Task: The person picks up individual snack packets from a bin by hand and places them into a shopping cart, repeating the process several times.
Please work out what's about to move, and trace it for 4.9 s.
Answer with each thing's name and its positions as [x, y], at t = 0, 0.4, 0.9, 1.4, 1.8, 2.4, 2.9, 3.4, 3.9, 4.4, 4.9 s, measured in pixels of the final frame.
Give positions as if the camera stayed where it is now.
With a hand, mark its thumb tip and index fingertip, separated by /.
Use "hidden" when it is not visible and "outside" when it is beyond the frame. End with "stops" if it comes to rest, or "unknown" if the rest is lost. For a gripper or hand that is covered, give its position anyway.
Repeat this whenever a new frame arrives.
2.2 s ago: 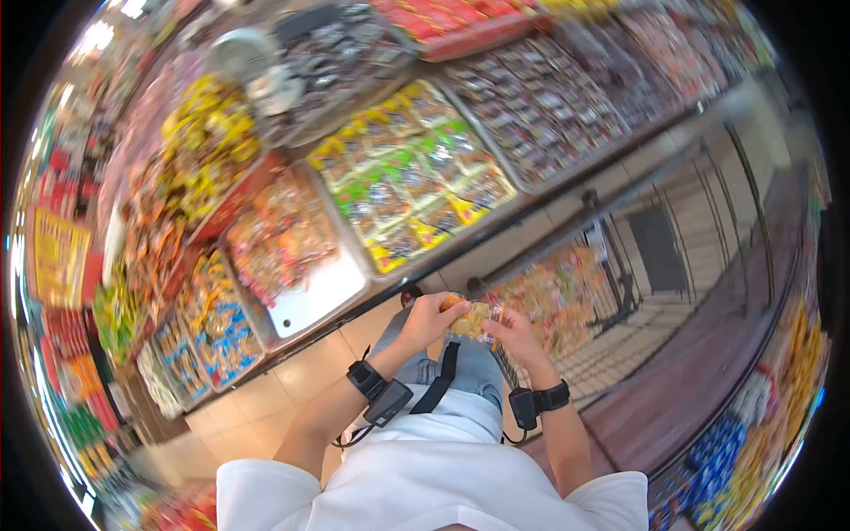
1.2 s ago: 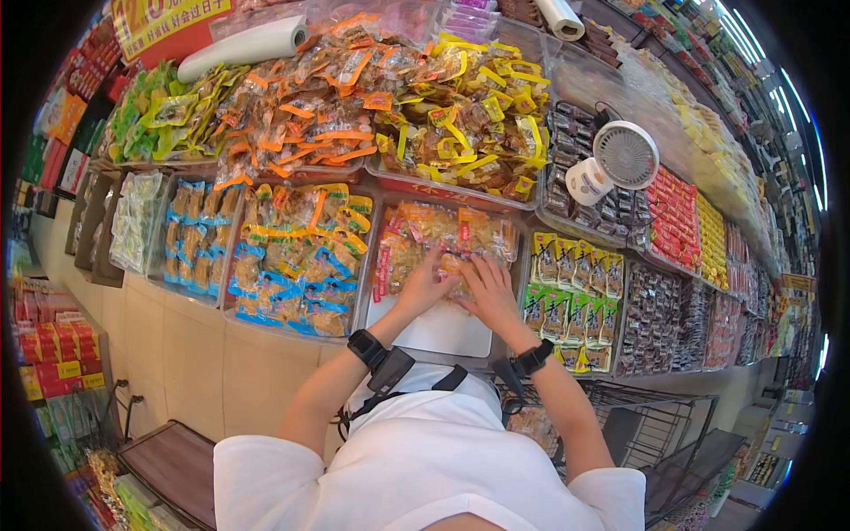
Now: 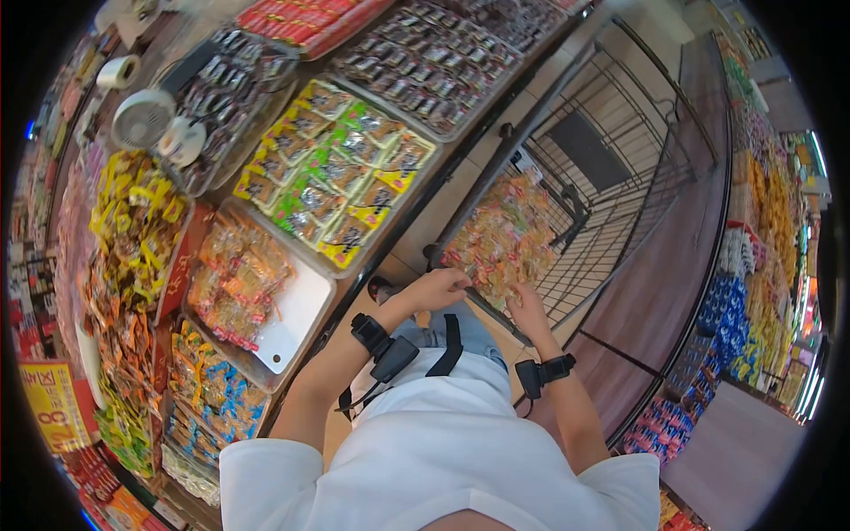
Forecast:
clear snack packet with orange and red ends: hidden hidden hidden [467, 253] [464, 258] [480, 263] [324, 287] [252, 291] [240, 289] [247, 286] [250, 280]
left hand: [465, 295]/[468, 284] [482, 283]/[481, 274] [467, 265]/[459, 255] [472, 256]/[457, 250] [466, 255]/[452, 251] [474, 264]/[467, 256] [301, 310]/[299, 298] [250, 333]/[216, 313] [203, 319]/[178, 308] [200, 310]/[179, 301] [195, 314]/[173, 303]
right hand: [509, 298]/[510, 285] [524, 295]/[523, 285] [495, 261]/[492, 252] [474, 245]/[469, 234] [470, 251]/[467, 251] [507, 247]/[501, 240] [320, 286]/[323, 288] [243, 302]/[246, 302] [225, 292]/[205, 279] [237, 289]/[218, 281] [248, 299]/[226, 291]

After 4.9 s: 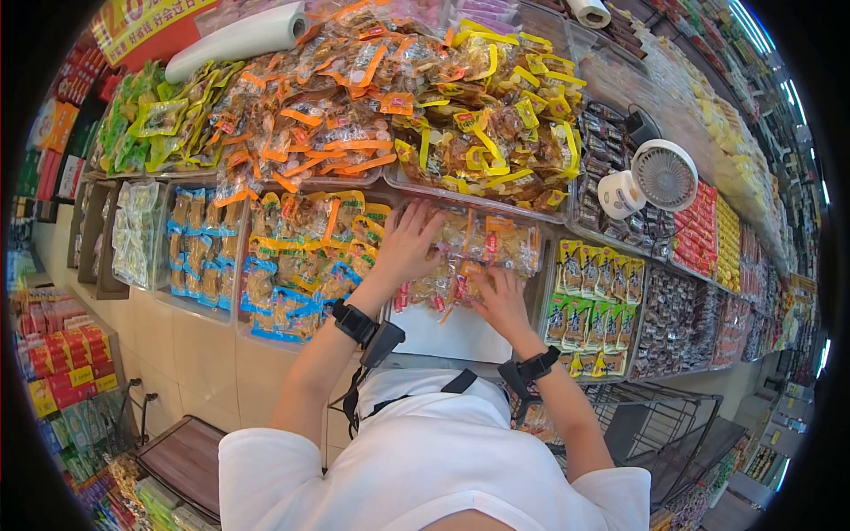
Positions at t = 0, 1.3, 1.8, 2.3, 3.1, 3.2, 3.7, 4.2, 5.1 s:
left hand: [437, 247]/[442, 213] [439, 299]/[457, 277] [434, 321]/[439, 314] [425, 334]/[433, 324] [407, 325]/[409, 314] [409, 328]/[411, 314] [420, 338]/[428, 327] [418, 331]/[414, 322] [436, 292]/[444, 272]
right hand: [478, 304]/[479, 278] [490, 308]/[480, 278] [484, 316]/[477, 290] [478, 338]/[470, 320] [468, 339]/[458, 319] [468, 340]/[458, 319] [471, 344]/[462, 326] [486, 335]/[484, 324] [489, 297]/[481, 276]

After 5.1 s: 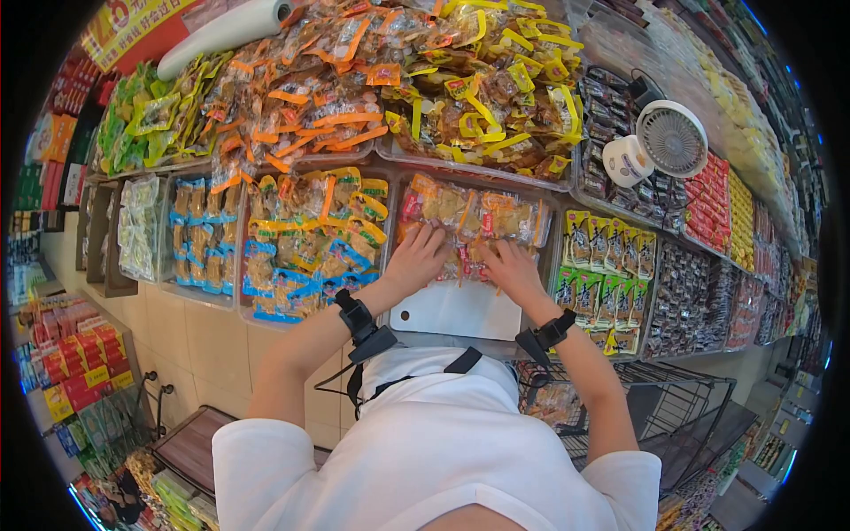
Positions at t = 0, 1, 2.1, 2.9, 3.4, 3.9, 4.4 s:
left hand: [438, 266]/[445, 245] [453, 260]/[469, 239] [466, 226]/[475, 197] [493, 321]/[508, 314] outside [608, 425]/[611, 422] [554, 388]/[555, 378]
right hand: [492, 271]/[484, 249] [506, 269]/[504, 247] [510, 230]/[509, 203] [633, 386]/[651, 368] outside [606, 463]/[611, 457] [560, 399]/[565, 391]

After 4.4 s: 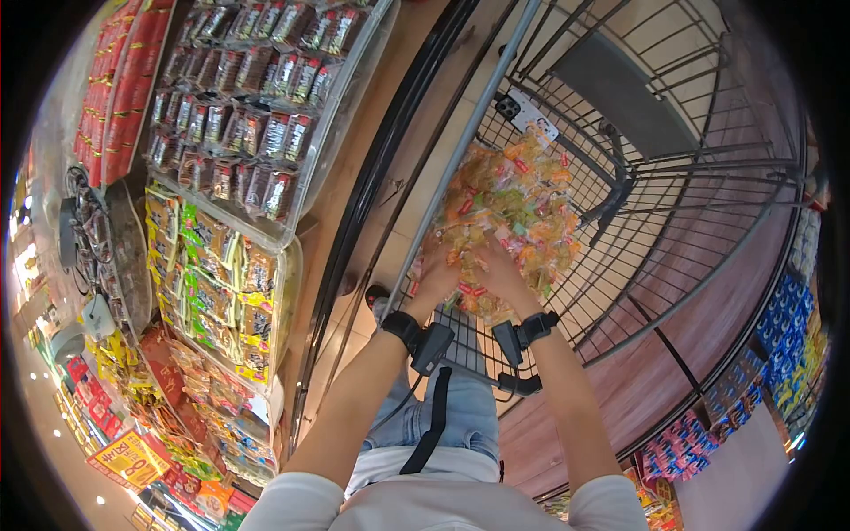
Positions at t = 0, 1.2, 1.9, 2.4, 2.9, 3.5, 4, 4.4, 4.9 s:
clear snack packet with orange and red ends: [464, 255] [270, 377] [230, 341] [224, 352] [225, 355] [225, 355] [225, 355] hidden hidden
left hand: [456, 265]/[450, 248] [241, 426]/[243, 412] [221, 393]/[205, 382] [212, 400]/[200, 391] [196, 389]/[176, 386] [201, 397]/[180, 393] [195, 395]/[183, 393] [201, 414]/[188, 411] [388, 393]/[391, 374]
right hand: [478, 267]/[474, 249] [246, 425]/[240, 406] [221, 374]/[211, 356] [213, 385]/[194, 372] [198, 375]/[178, 376] unknown

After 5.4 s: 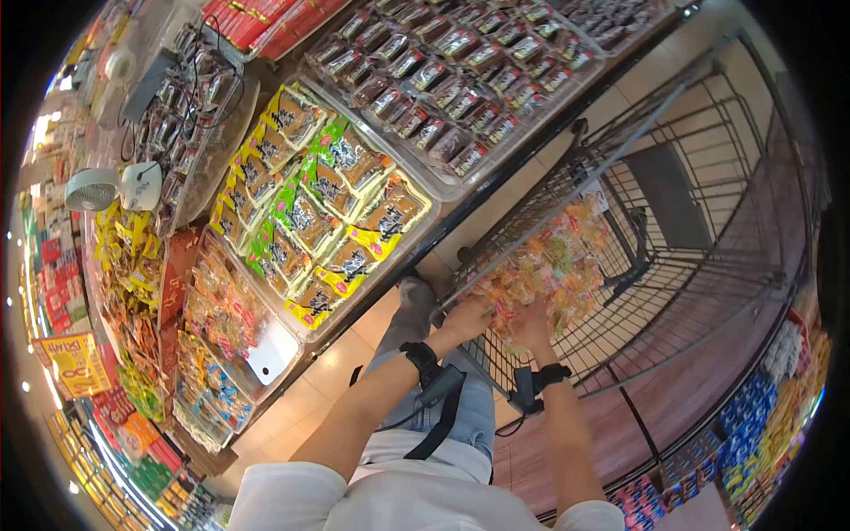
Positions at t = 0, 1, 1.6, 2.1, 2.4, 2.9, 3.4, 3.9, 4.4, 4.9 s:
clear snack packet with orange and red ends: [507, 315] [501, 313] [359, 347] [256, 338] [263, 340] [259, 352] stops
left hand: [488, 319]/[488, 303] [482, 313]/[477, 299] [309, 370]/[319, 365] [233, 373]/[231, 361] [242, 373]/[242, 363] [242, 378]/[245, 372] [324, 374]/[334, 364] [472, 357]/[474, 350] [503, 315]/[502, 308] [505, 307]/[502, 313]
right hand: [518, 322]/[520, 301] [512, 317]/[521, 296] [346, 382]/[345, 372] [238, 361]/[241, 349] [250, 359]/[260, 343] [263, 359]/[273, 342] [368, 362]/[367, 350] [509, 375]/[510, 361] [531, 312]/[533, 296] [539, 295]/[536, 292]

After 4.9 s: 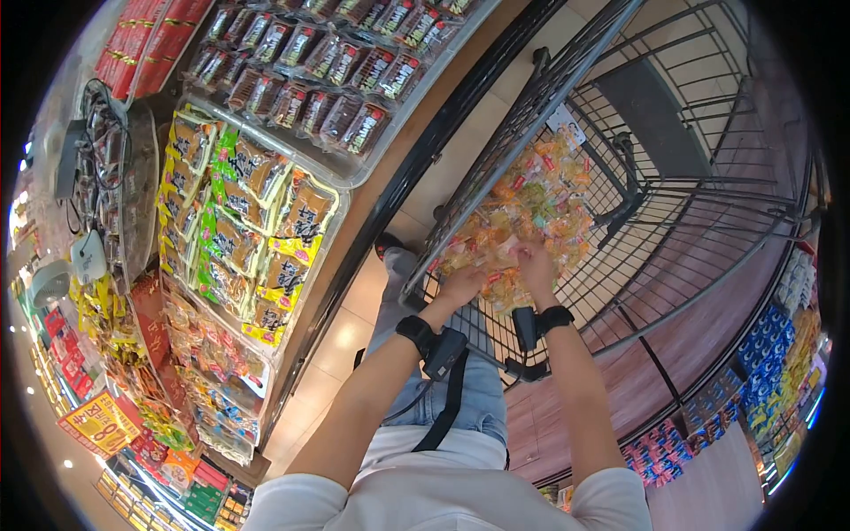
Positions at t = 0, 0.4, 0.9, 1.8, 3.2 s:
clear snack packet with orange and red ends: [497, 273] [456, 326] [290, 425] [238, 374] [239, 386]
left hand: [483, 273]/[481, 278] [449, 295]/[466, 306] [291, 417]/[308, 407] [237, 380]/[236, 365] [405, 339]/[414, 330]
right hand: [519, 253]/[515, 250] [468, 349]/[458, 344] [303, 402]/[301, 383] [252, 359]/[261, 355] [511, 344]/[520, 328]

